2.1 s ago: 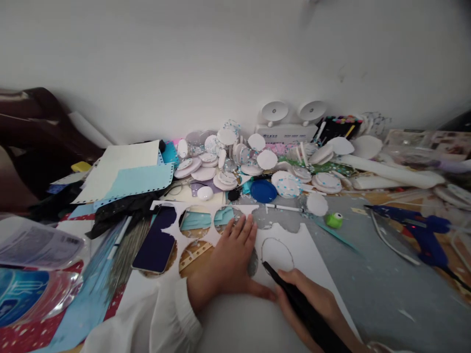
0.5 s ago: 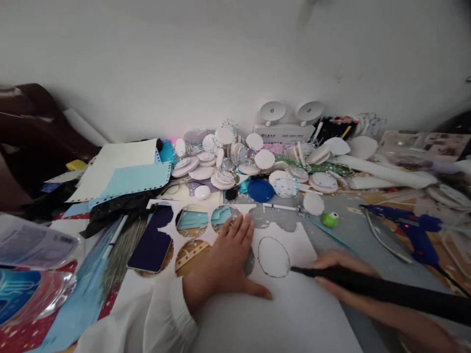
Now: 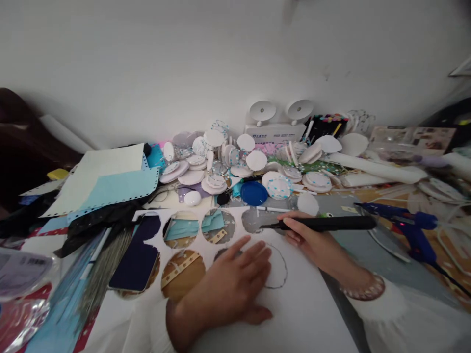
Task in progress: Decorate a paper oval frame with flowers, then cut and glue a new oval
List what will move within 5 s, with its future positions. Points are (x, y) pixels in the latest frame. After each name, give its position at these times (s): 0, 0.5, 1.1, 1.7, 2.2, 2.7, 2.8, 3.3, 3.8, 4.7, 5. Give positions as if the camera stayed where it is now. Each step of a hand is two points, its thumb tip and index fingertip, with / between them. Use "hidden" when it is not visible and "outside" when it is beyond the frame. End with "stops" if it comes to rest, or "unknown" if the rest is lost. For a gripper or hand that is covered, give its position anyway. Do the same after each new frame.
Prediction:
black utility knife: (324, 224) (334, 231) (339, 248) (343, 245) (343, 244) (348, 252) (348, 252) (352, 245) (350, 256) (357, 257) (361, 246)
left hand: (275, 318)/(270, 266) (266, 297)/(277, 277) (264, 294)/(276, 275) (267, 292)/(277, 276) (266, 291)/(276, 275) (268, 289)/(277, 274) (267, 288)/(277, 274) (264, 288)/(277, 274) (264, 290)/(277, 276) stops
right hand: (288, 218)/(279, 221) (291, 222)/(286, 228) (284, 236)/(280, 240) (289, 235)/(286, 242) (290, 234)/(285, 237) (286, 239)/(283, 242) (288, 236)/(285, 242) (297, 230)/(291, 237) (292, 236)/(290, 247) (292, 235)/(294, 248) (296, 230)/(297, 245)

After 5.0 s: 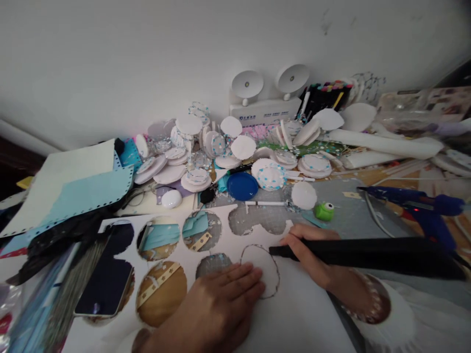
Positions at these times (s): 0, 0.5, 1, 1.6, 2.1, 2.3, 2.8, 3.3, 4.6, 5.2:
black utility knife: (368, 254) (368, 257) (410, 298) outside (329, 347) (330, 352) outside (319, 352) (311, 352) (319, 350)
left hand: (248, 305)/(270, 290) (257, 304)/(257, 268) (247, 299)/(256, 274) (247, 300)/(256, 271) (246, 300)/(256, 272) (245, 300)/(255, 273) (241, 297)/(250, 266) (250, 304)/(249, 267) (252, 299)/(256, 270) (249, 298)/(259, 271)
right hand: (287, 233)/(288, 251) (298, 226)/(289, 237) (308, 259)/(300, 250) (314, 334)/(291, 341) (293, 329)/(280, 330) (286, 332)/(292, 333) (290, 343)/(292, 348) (291, 340)/(285, 338) (287, 338)/(297, 352) (298, 345)/(283, 344)

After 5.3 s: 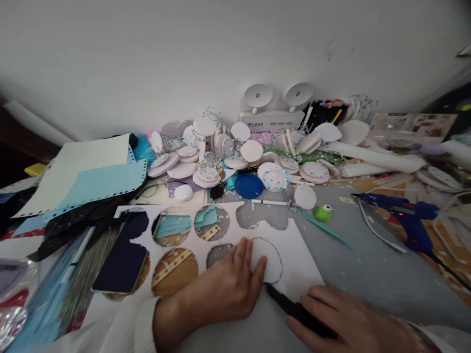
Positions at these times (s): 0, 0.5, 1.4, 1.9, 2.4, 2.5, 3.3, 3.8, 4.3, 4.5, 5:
black utility knife: (316, 327) (313, 325) (313, 315) (322, 311) (329, 318) (332, 317) (334, 311) (348, 308) (393, 274) (379, 249) (349, 271)
left hand: (257, 282)/(265, 258) (257, 283)/(263, 260) (254, 282)/(264, 260) (258, 279)/(265, 255) (263, 287)/(273, 258) (262, 286)/(272, 257) (255, 279)/(264, 256) (269, 273)/(271, 251) (269, 279)/(270, 258) (269, 283)/(269, 257) (288, 324)/(272, 263)
right hand: (299, 323)/(285, 322) (294, 324)/(285, 327) (288, 313)/(284, 314) (304, 298)/(293, 306) (309, 300)/(295, 304) (313, 298)/(301, 305) (310, 292)/(298, 296) (327, 289)/(320, 291) (329, 244)/(317, 243) (307, 230)/(304, 232) (293, 247)/(295, 249)

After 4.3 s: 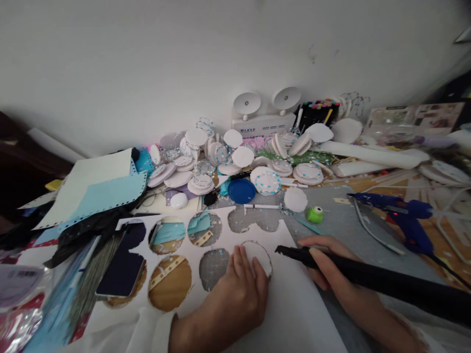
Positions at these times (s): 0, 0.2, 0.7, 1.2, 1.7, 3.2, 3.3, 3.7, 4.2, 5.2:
black utility knife: (372, 277) (357, 253) (329, 275) (336, 259) (344, 243) (343, 273) (341, 266) (334, 240) (314, 235) (272, 310)
left hand: (257, 284)/(258, 262) (257, 287)/(257, 261) (276, 329)/(261, 267) (273, 321)/(260, 266) (270, 313)/(263, 274) (272, 315)/(264, 278) (272, 314)/(263, 279) (270, 316)/(271, 293) (286, 328)/(282, 315) (287, 329)/(290, 309)
right hand: (311, 248)/(302, 247) (290, 235)/(288, 237) (280, 251)/(280, 254) unknown

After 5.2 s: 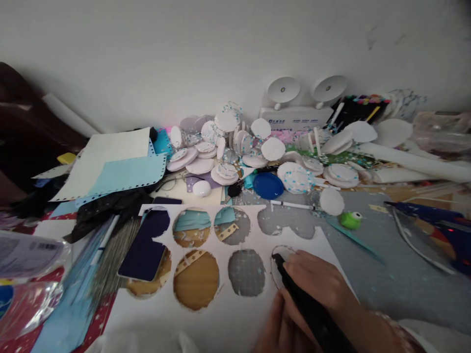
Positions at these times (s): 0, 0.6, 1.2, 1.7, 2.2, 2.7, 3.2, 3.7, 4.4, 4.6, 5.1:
black utility knife: (316, 316) (359, 301) (425, 288) (404, 281) (386, 255) (387, 256) (399, 263) (387, 258) (391, 260) (391, 262) (386, 265)
left hand: (308, 330)/(312, 310) (316, 332)/(320, 317) outside/(301, 278) (306, 333)/(293, 268) (296, 315)/(285, 251) (306, 291)/(295, 252) (309, 292)/(289, 253) (308, 289)/(293, 254) (288, 280)/(295, 252) (261, 259)/(275, 240) (276, 300)/(278, 267)
right hand: (282, 284)/(284, 295) (320, 271)/(316, 260) (348, 262)/(337, 254) (332, 259)/(325, 258) (330, 246)/(322, 247) (333, 245)/(321, 245) (337, 248)/(330, 250) (335, 251)/(322, 252) (333, 252)/(325, 253) (333, 253)/(325, 256) (330, 253)/(318, 251)

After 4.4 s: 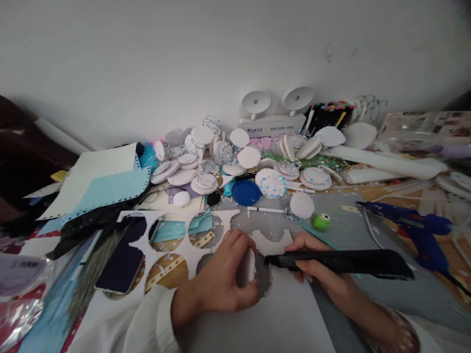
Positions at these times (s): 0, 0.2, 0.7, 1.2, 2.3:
black utility knife: (342, 262) (341, 264) (335, 266) (313, 257) (300, 325)
white foam oval: (248, 267) (253, 268) (249, 270) (223, 269) outside
left hand: (251, 285)/(259, 258) (229, 266)/(242, 247) (244, 306)/(245, 274) (227, 267)/(231, 257) outside/(209, 336)
right hand: (295, 256)/(289, 257) (294, 258)/(289, 260) (289, 258)/(283, 255) (270, 242)/(271, 240) (282, 301)/(264, 290)

